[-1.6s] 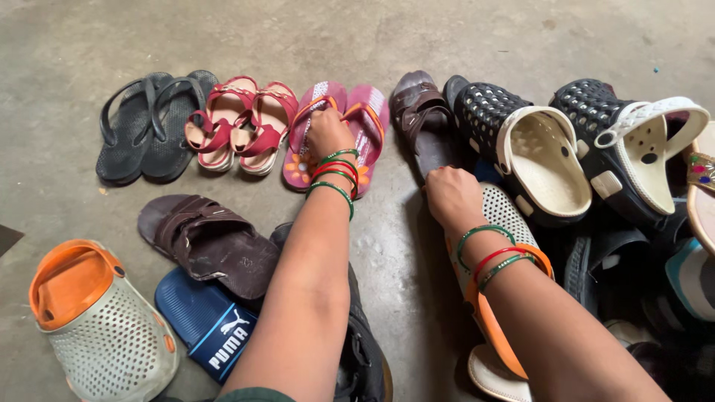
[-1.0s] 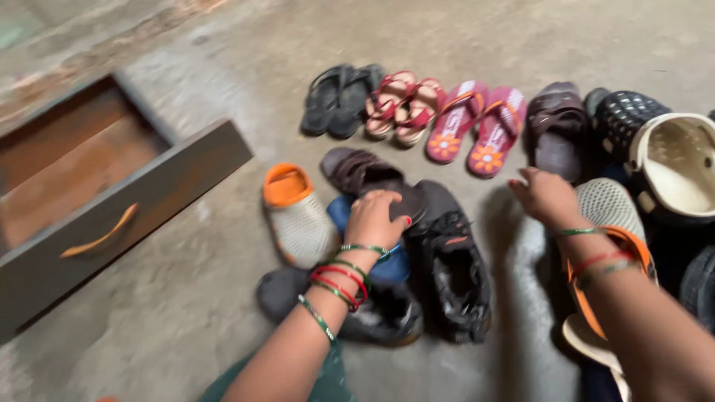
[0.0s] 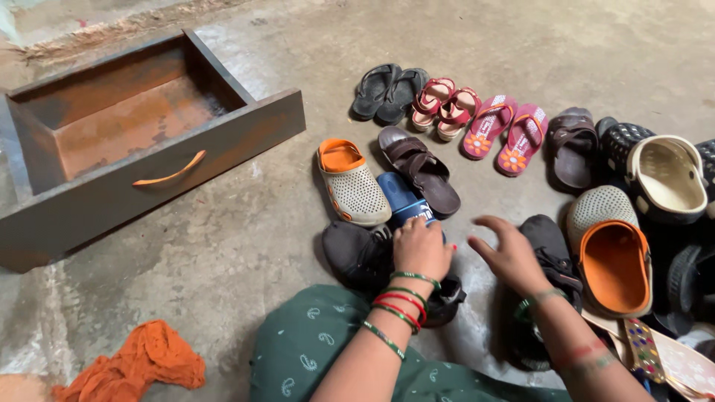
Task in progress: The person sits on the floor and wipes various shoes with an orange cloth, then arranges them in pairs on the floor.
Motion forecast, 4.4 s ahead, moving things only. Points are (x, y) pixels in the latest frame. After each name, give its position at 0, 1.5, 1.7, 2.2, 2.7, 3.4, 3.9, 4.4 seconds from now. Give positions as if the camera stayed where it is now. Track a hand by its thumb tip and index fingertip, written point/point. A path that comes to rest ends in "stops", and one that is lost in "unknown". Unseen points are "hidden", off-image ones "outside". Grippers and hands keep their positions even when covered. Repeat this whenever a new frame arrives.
dark brown strap sandal (right foot): (418, 170) (421, 169) (414, 167) (399, 174) (399, 174) (428, 157) (411, 160) (393, 169)
dark brown strap sandal (left foot): (572, 148) (572, 148) (572, 148) (572, 148) (582, 146) (573, 132) (356, 137) (315, 142)
grey and orange clog: (352, 182) (352, 182) (352, 182) (352, 182) (352, 182) (352, 182) (250, 204) (235, 197)
navy Puma slide: (407, 203) (341, 221) (337, 219) (325, 218) (341, 225) stops
left hand: (453, 248)/(437, 232) (344, 200)/(338, 195) (347, 188)/(339, 179) (363, 188)/(356, 179) (482, 210)/(492, 181) (423, 157)/(426, 143) (300, 170)/(298, 168) (313, 159)/(310, 150)
right hand: (471, 240)/(478, 220) (382, 175)/(407, 157) (373, 174)/(397, 156) (465, 160)/(462, 149) (548, 171)/(574, 157) (553, 153)/(582, 154) (348, 160)/(367, 156) (403, 171)/(416, 155)

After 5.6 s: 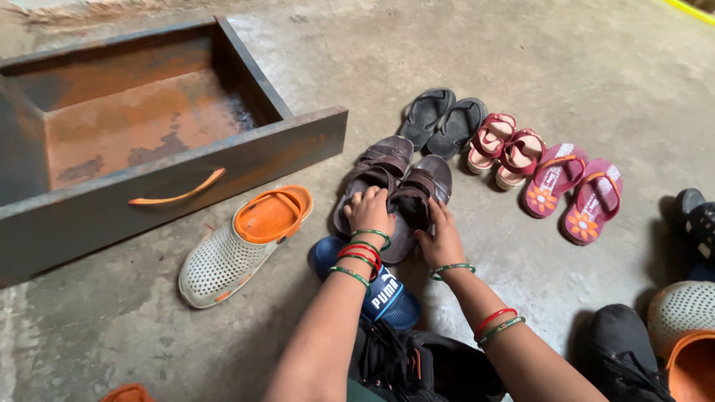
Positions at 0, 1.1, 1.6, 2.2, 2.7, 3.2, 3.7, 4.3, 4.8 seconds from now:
dark brown strap sandal (right foot): (417, 201) (430, 213) stops
dark brown strap sandal (left foot): (372, 181) (388, 187) stops
navy Puma slide: (374, 288) (390, 266) (572, 313) (575, 355) stops
left hand: (391, 217)/(385, 193) (424, 267)/(412, 254) (588, 316)/(573, 298) outside outside outside outside outside outside
right hand: (418, 234)/(433, 198) outside/(514, 374) outside outside outside outside outside outside outside

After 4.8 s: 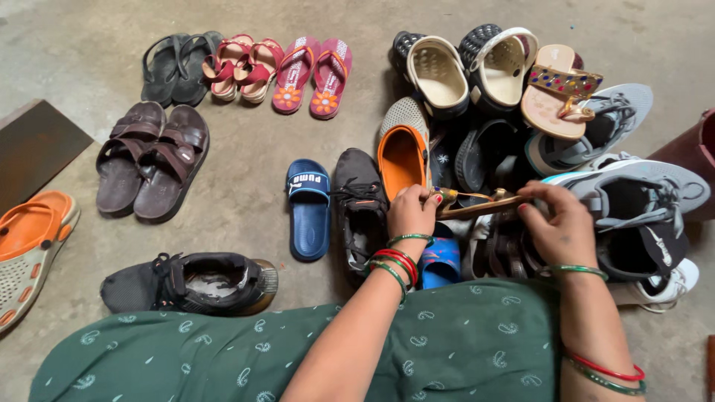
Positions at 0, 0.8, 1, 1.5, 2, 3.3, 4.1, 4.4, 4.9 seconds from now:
black lace-up sneaker (left foot): (189, 285) (189, 285) (189, 285) (189, 285) (189, 285) (206, 288) (223, 269) (193, 254) (149, 259)
black lace-up sneaker (right foot): (361, 212) (361, 212) (361, 212) (361, 212) (361, 212) (363, 237) (368, 222) (307, 220) (226, 225)
bright blue child's slide: (440, 258) (430, 260) (437, 266) (446, 257) (430, 227) (240, 229) stops
beige jeweled sandal: (478, 205) (444, 230) stops
left hand: (438, 196)/(428, 198) (426, 272)/(424, 255) (425, 285)/(425, 271) (420, 290)/(419, 271) (405, 284)/(401, 253) (215, 245)/(221, 249) (209, 255)/(207, 243) (180, 242)/(185, 232) (170, 253)/(165, 248)
right hand: (524, 210)/(527, 196) (446, 282)/(449, 269) (447, 291)/(443, 274) (451, 278)/(456, 259) (435, 280)/(439, 238) (370, 235)/(369, 202) (391, 222)/(382, 199) (331, 216)/(317, 193) (233, 228)/(224, 211)

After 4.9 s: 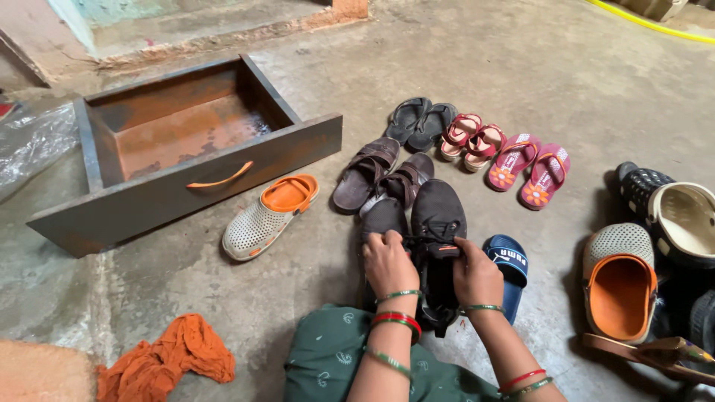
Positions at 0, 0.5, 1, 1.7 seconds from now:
black lace-up sneaker (left foot): (383, 248) (378, 249) (359, 154) (354, 148)
black lace-up sneaker (right foot): (439, 248) (433, 242) (418, 162) (401, 162)
left hand: (402, 251)/(396, 245) (414, 267)/(396, 255) (381, 174)/(372, 155) (369, 176)/(360, 164)
right hand: (459, 255)/(456, 238) (441, 266)/(447, 242) (421, 186)/(426, 170) (392, 189)/(411, 164)

